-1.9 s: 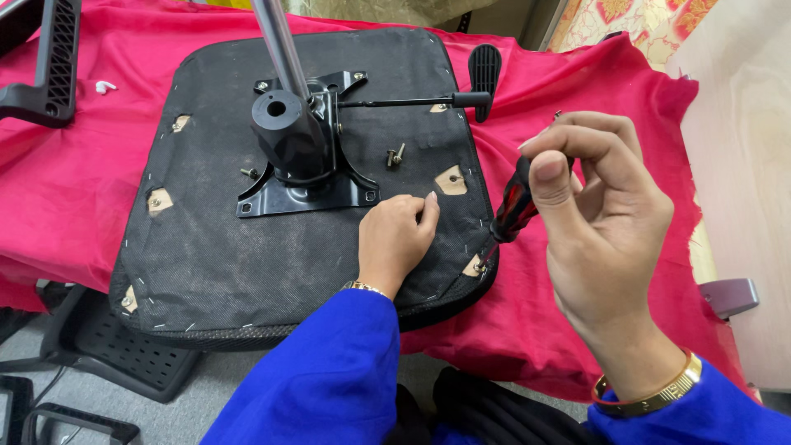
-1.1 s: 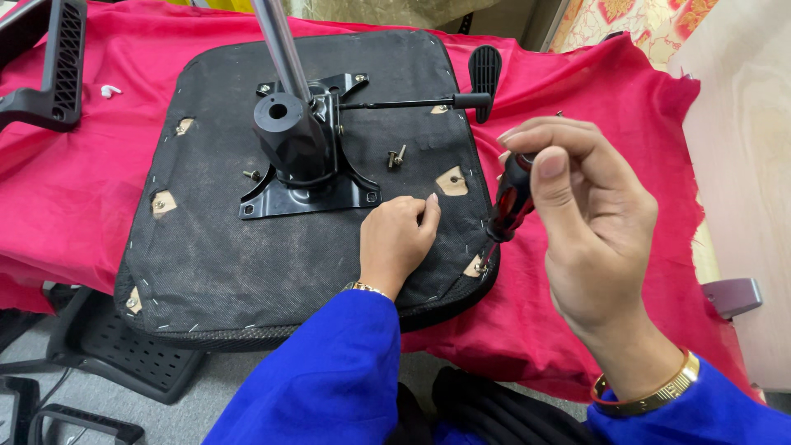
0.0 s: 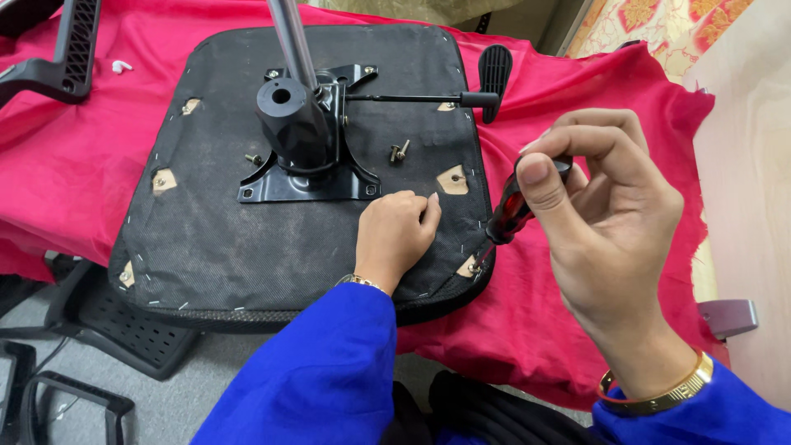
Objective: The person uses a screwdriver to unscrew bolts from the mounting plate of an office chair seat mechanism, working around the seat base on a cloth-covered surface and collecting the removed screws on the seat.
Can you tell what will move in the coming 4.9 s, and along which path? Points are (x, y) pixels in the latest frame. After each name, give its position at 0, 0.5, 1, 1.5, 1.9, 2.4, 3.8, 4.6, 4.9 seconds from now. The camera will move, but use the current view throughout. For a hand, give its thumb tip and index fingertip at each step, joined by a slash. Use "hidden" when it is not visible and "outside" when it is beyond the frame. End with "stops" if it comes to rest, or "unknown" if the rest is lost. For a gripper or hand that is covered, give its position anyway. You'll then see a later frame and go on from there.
red and black screwdriver: (512, 210) (522, 203) (508, 183) (491, 182) (504, 191) (520, 193) (519, 200) (511, 206) (512, 217)
small metal screw: (475, 268) (486, 271) (482, 255) (467, 253) (482, 262) (487, 267) (489, 267) (482, 268) (484, 275)
right hand: (529, 156)/(531, 146) (539, 160)/(542, 140) (510, 128)/(523, 107) (490, 118)/(505, 111) (530, 138)/(518, 125) (559, 134)/(530, 132) (552, 134)/(523, 155) (553, 144)/(520, 164) (504, 191)/(519, 167)

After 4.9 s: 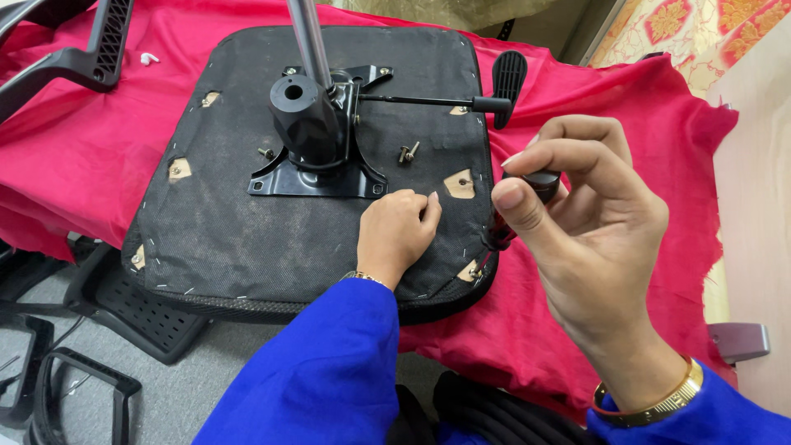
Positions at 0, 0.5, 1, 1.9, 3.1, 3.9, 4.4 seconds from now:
red and black screwdriver: (508, 218) (523, 207) (518, 203) (508, 184) (520, 197) (530, 184) (513, 185)
small metal screw: (476, 273) (479, 275) (470, 261) (448, 256) (466, 263) (476, 250) (455, 248)
left hand: (437, 196)/(423, 217) (436, 196)/(422, 219) (439, 198)/(422, 220) (465, 280)/(471, 258) (492, 265)/(469, 215) (455, 203)/(436, 209) (453, 206)/(436, 211)
right hand: (500, 191)/(517, 167) (557, 157)/(547, 136) (549, 157)/(549, 141) (573, 150)/(562, 138) (550, 132)/(549, 136) (595, 134)/(563, 137) (569, 132)/(561, 127)

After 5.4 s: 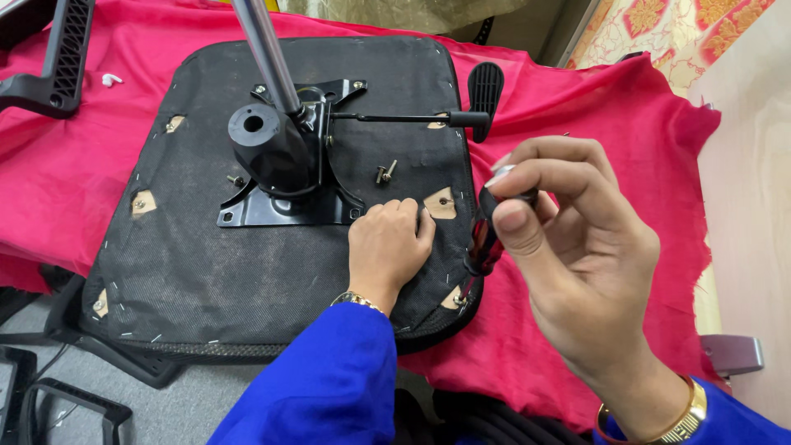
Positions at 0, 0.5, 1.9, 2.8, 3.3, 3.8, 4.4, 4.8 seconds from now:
red and black screwdriver: (488, 237) (491, 229) (503, 235) (453, 230) (460, 231) (468, 238) (501, 246) (491, 241)
small metal screw: (460, 300) (444, 304) (460, 310) (400, 295) (401, 293) (425, 297) (468, 311) (461, 316)
right hand: (506, 202)/(504, 178) (545, 187)/(529, 168) (551, 181)/(520, 172) (491, 145)/(486, 170) (497, 152)/(502, 157) (489, 176)/(495, 172) (536, 220)/(516, 193) (507, 199)/(507, 191)

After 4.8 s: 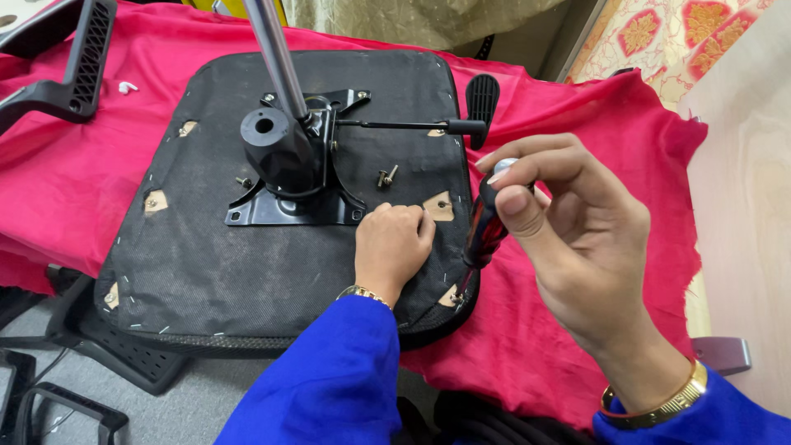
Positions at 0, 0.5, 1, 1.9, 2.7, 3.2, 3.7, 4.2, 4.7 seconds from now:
red and black screwdriver: (487, 227) (479, 217) (487, 213) (470, 217) (480, 216) (485, 238) (474, 230) (494, 219) (484, 224)
small metal screw: (459, 297) (448, 294) (448, 294) (424, 279) (429, 284) (462, 321) (495, 327) hidden hidden
left hand: (429, 214)/(416, 227) (433, 215)/(420, 229) (455, 216)/(476, 178) (496, 254)/(519, 206) (497, 253)/(508, 218) (514, 271)/(507, 201) (508, 242)/(477, 198) (521, 229)/(495, 184) (507, 241)/(489, 204)
right hand: (501, 189)/(501, 183) (489, 167)/(500, 156) (504, 163)/(510, 144) (483, 160)/(495, 161) (517, 183)/(499, 179) (526, 210)/(496, 204) (491, 196)/(462, 183) (497, 183)/(499, 158) (519, 208)/(507, 169)

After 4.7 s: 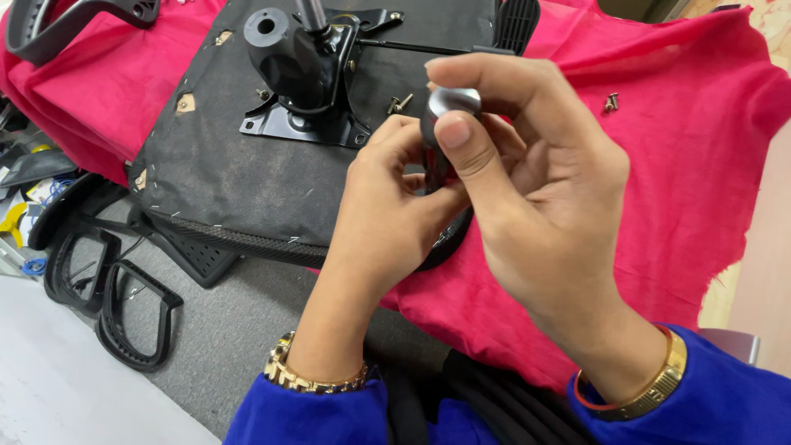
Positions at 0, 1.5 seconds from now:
red and black screwdriver: (440, 151) (410, 171)
left hand: (479, 181)/(469, 139) (443, 220)/(461, 173)
right hand: (447, 120)/(445, 76) (386, 105)/(412, 102)

